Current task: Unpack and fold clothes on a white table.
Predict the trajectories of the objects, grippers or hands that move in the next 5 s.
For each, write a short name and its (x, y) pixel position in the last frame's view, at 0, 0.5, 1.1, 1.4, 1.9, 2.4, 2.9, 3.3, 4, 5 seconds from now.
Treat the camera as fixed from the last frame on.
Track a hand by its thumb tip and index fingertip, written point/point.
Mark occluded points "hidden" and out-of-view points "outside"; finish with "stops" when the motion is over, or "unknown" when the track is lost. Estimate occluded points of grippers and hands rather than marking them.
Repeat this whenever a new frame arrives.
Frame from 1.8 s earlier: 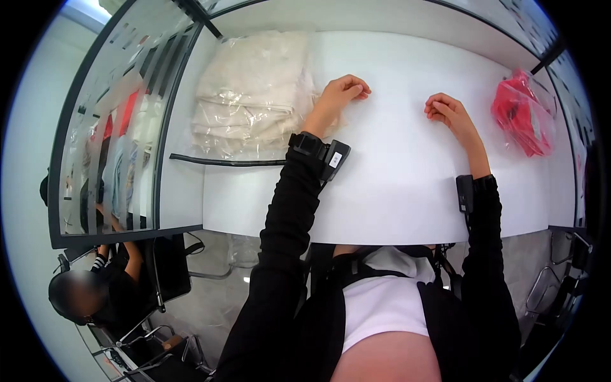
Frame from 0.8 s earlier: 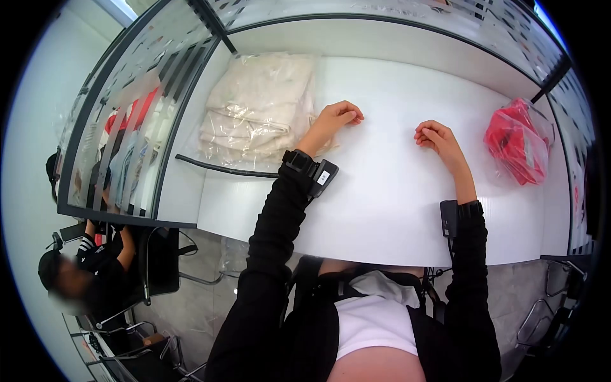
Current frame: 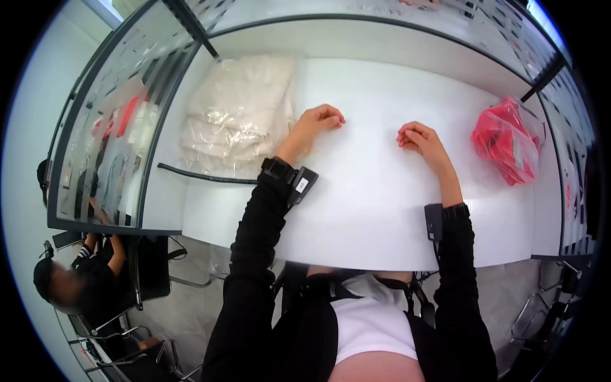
red patterned cloth: (505, 141) (505, 141) (505, 141) (505, 141) (505, 141) (505, 141) (505, 141) (505, 141) (503, 137) (423, 140)
clear plastic zip bag: (509, 139) (509, 139) (509, 139) (509, 139) (509, 139) (509, 139) (509, 139) (509, 139) (513, 139) (438, 142)
left hand: (337, 117)/(341, 119) (337, 120)/(339, 123) (322, 109)/(331, 119) (321, 109)/(331, 110) (323, 108)/(331, 109) (327, 109)/(332, 109) (320, 103)/(327, 110) (322, 105)/(329, 112) (323, 106)/(331, 113) (378, 131)/(371, 113)
right hand: (407, 130)/(400, 133) (407, 130)/(400, 132) (406, 129)/(400, 131) (406, 131)/(399, 132) (405, 126)/(399, 129) (405, 125)/(398, 129) (404, 125)/(397, 128) (498, 109)/(503, 101) (506, 165)/(511, 157) (500, 155)/(496, 151)

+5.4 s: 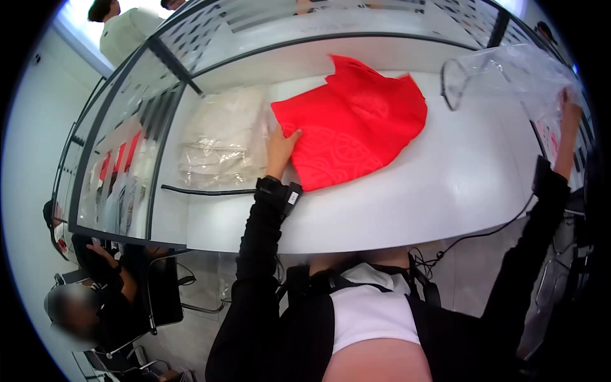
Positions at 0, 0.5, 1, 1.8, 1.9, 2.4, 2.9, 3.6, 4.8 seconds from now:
red patterned cloth: (350, 124) (356, 125) (364, 105) (346, 127) (348, 125) (346, 127) (349, 127) (358, 127) (375, 156)
clear plastic zip bag: (511, 78) (255, 22) (217, 105) stops
left hand: (300, 130)/(290, 126) (302, 131)/(292, 125) (303, 130)/(298, 120) (281, 125)/(292, 126) (279, 127)/(290, 125) (286, 129)/(287, 122) (304, 132)/(294, 118) (306, 139)/(306, 124) (301, 138)/(285, 138)
right hand: (554, 89)/(551, 85) outside (236, 139)/(209, 142) (408, 113)/(404, 106) (406, 121)/(403, 114) (407, 126)/(403, 120) (409, 112)/(404, 111) (336, 107)/(339, 106) (404, 165)/(403, 162)

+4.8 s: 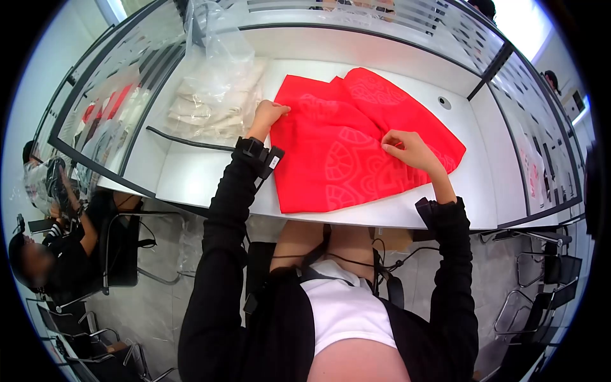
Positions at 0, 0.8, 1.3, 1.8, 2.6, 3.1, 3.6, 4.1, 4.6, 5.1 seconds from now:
red patterned cloth: (358, 143) (374, 143) (376, 166) (386, 108) (352, 143) (380, 9) (364, 148) (362, 149) (366, 145) (366, 145)
left hand: (293, 109)/(276, 108) (370, 218)/(381, 214) (330, 131)/(328, 99) (249, 14)/(252, 15) (223, 114)/(234, 117) outside (201, 139)/(206, 145) (263, 117)/(264, 125) (323, 74)/(326, 81) (304, 102)/(309, 105)
right hand: (387, 146)/(386, 144) (386, 148)/(391, 132) (404, 176)/(397, 173) (524, 133)/(520, 128) (485, 158)/(480, 158) (579, 122)/(577, 118) (503, 200)/(502, 198) (457, 153)/(461, 152) (441, 82)/(435, 81) (407, 119)/(402, 120)

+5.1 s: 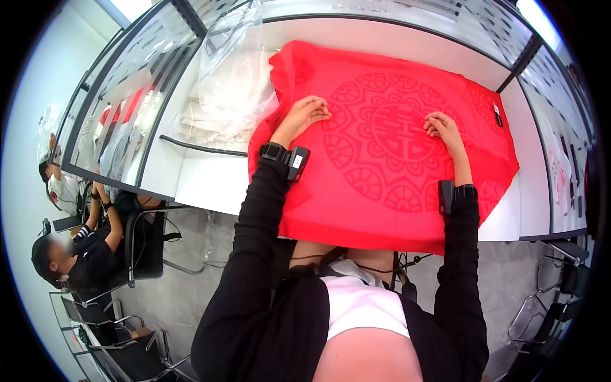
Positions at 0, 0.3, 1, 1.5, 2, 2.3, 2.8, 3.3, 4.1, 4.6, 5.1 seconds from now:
left hand: (319, 102)/(325, 104) (319, 101)/(324, 103) (319, 101)/(325, 104) (320, 102)/(326, 103) (320, 101)/(325, 104) (320, 101)/(326, 104) (323, 103)/(325, 103) (293, 89)/(287, 83) (290, 90)/(285, 82) (304, 91)/(305, 110) (305, 91)/(311, 108)

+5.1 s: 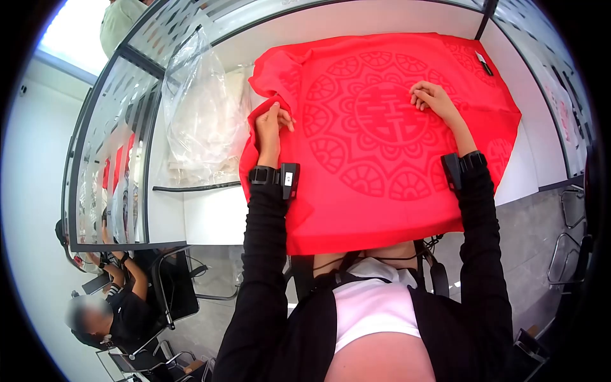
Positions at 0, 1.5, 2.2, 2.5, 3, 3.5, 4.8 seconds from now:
left hand: (276, 103)/(287, 118) (279, 102)/(291, 117) (266, 108)/(246, 98) (265, 109)/(234, 106) (267, 111)/(240, 103) (279, 109)/(282, 101) (283, 109)/(285, 101)

